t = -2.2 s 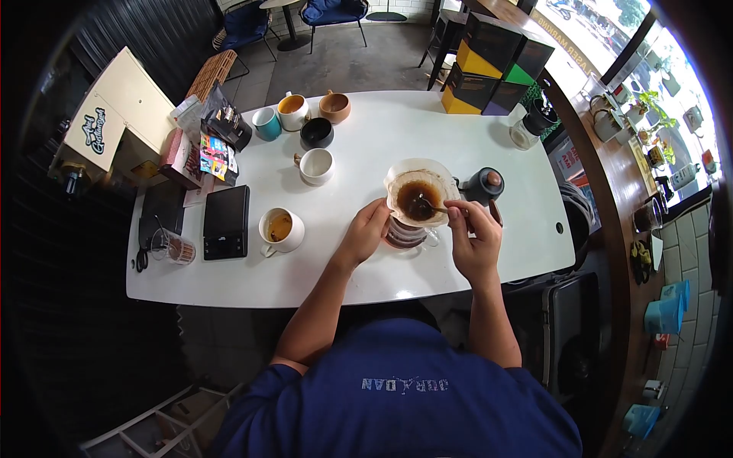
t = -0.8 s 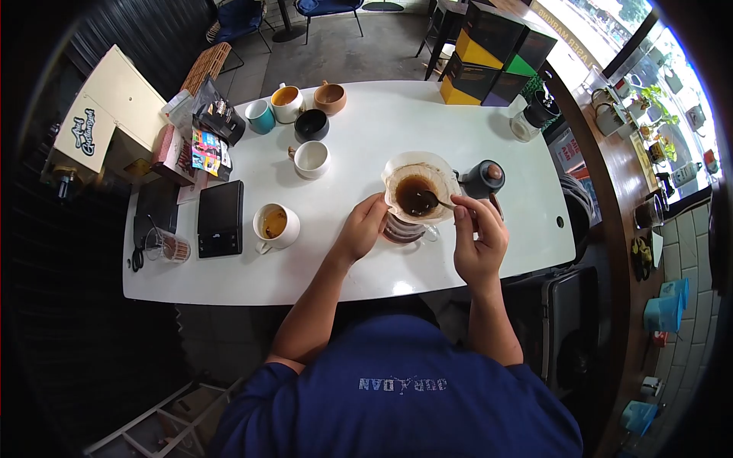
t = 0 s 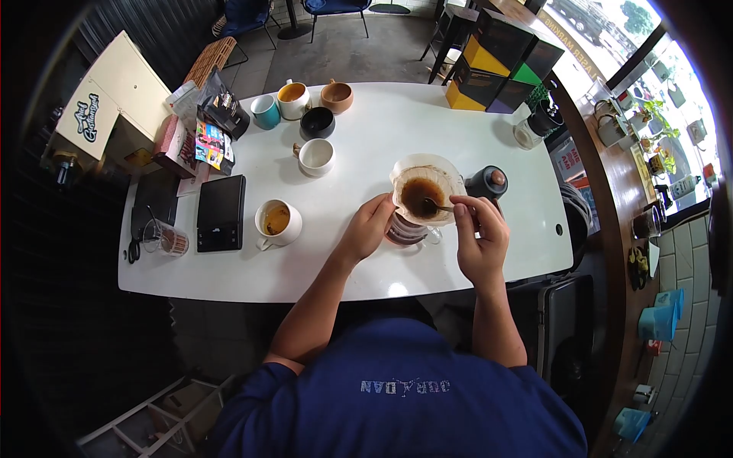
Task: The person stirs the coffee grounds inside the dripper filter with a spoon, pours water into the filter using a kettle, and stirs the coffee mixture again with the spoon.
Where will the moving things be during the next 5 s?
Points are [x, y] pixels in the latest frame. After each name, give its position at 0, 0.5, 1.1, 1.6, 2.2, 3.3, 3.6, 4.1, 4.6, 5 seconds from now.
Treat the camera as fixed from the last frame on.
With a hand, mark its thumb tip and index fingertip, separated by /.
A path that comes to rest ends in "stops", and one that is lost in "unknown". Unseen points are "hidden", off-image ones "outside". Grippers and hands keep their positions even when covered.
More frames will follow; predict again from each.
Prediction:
metal spoon: [439, 207] [443, 205] [441, 199] [440, 204] [449, 202] [446, 202] [446, 201] [443, 200] [448, 192] [445, 202]
right hand: [458, 206]/[455, 199] [464, 203]/[461, 196] [462, 196]/[459, 190] [456, 202]/[454, 197] [469, 200]/[467, 193] [468, 204]/[466, 199] [465, 204]/[464, 199] [467, 203]/[464, 197] [466, 204]/[464, 197] [474, 209]/[470, 204]

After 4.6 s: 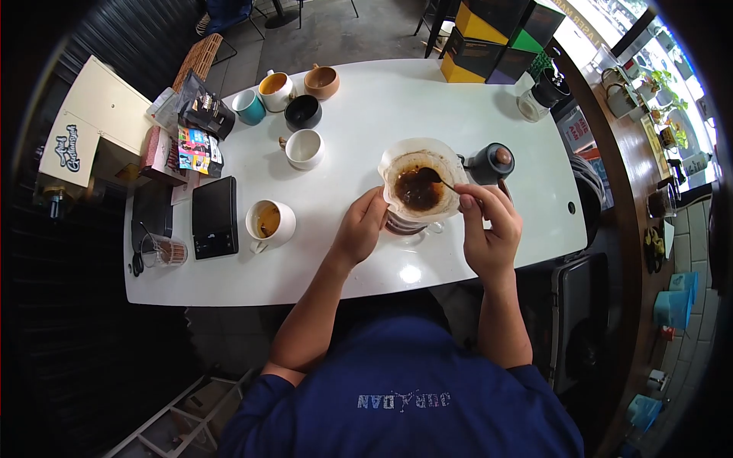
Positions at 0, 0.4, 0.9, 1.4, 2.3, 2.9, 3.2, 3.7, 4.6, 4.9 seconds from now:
metal spoon: [443, 183] [441, 193] [438, 195] [440, 192] [440, 200] [440, 197] [442, 196] [440, 207] [448, 193] [443, 201]
right hand: [465, 196]/[462, 188] [475, 201]/[470, 194] [459, 202]/[456, 195] [465, 200]/[460, 191] [468, 205]/[465, 198] [468, 203]/[464, 196] [463, 204]/[458, 197] [459, 211]/[454, 204] [473, 208]/[470, 200] [467, 206]/[461, 201]

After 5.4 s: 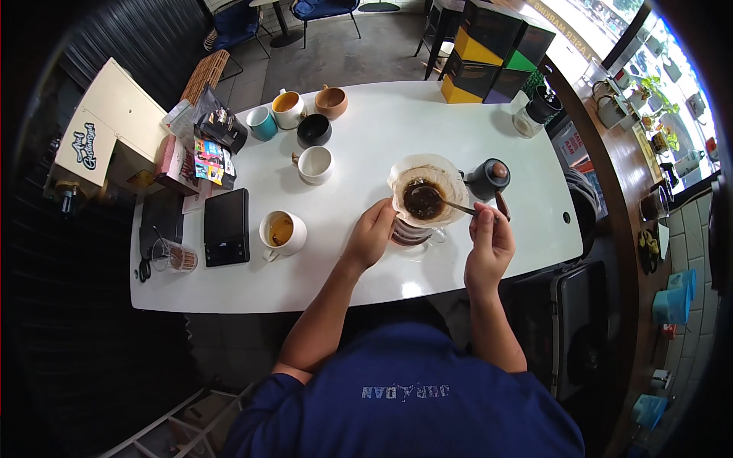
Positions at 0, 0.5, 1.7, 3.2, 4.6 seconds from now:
right hand: [484, 214]/[475, 207] [468, 214]/[460, 210] [483, 208]/[473, 201] [463, 214]/[458, 207] [467, 215]/[463, 208]

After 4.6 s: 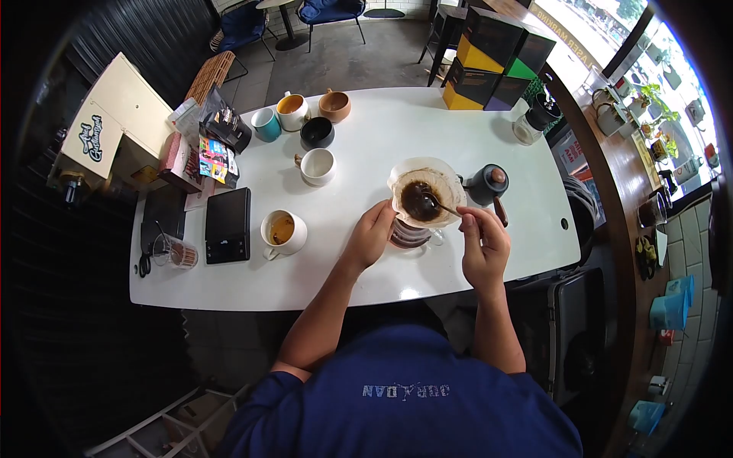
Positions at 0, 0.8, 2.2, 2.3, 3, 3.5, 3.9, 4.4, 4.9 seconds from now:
right hand: [465, 217]/[460, 210] [464, 218]/[460, 212] [480, 212]/[467, 209] [483, 211]/[469, 207] [465, 221]/[461, 214] [482, 213]/[469, 209] [463, 222]/[460, 215] [482, 211]/[468, 206] [477, 222]/[468, 215]

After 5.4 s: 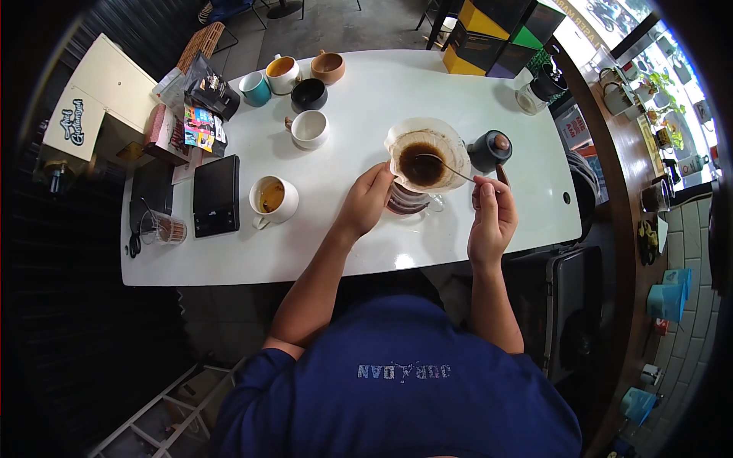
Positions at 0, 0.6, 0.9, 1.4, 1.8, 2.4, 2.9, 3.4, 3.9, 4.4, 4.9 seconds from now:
right hand: [486, 188]/[477, 181] [489, 178]/[475, 173] [480, 185]/[472, 177] [473, 183]/[465, 178] [492, 181]/[479, 174] [473, 181]/[465, 176] [488, 182]/[474, 175] [470, 183]/[466, 175] stops

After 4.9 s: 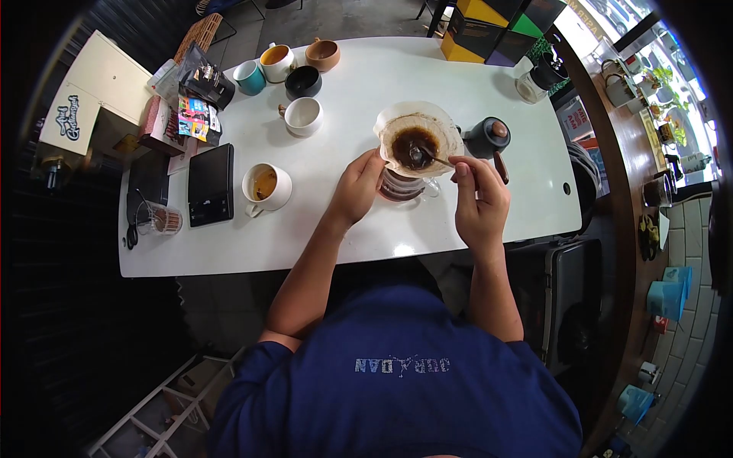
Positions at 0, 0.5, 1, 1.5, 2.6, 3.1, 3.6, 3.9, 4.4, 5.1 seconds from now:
metal spoon: [438, 160] [442, 157] [442, 150] [443, 150] [440, 150] [440, 148] [439, 146] [440, 145] [441, 148] [445, 149]
left hand: [379, 152]/[397, 159] [374, 149]/[395, 156] [369, 149]/[389, 156] stops
right hand: [460, 165]/[455, 160] [472, 166]/[466, 159] [473, 167]/[467, 157] [473, 171]/[468, 160] [472, 171]/[467, 161] [473, 169]/[466, 159] [472, 167]/[466, 157] [474, 166]/[468, 157] [476, 168]/[470, 158] [479, 169]/[473, 158]

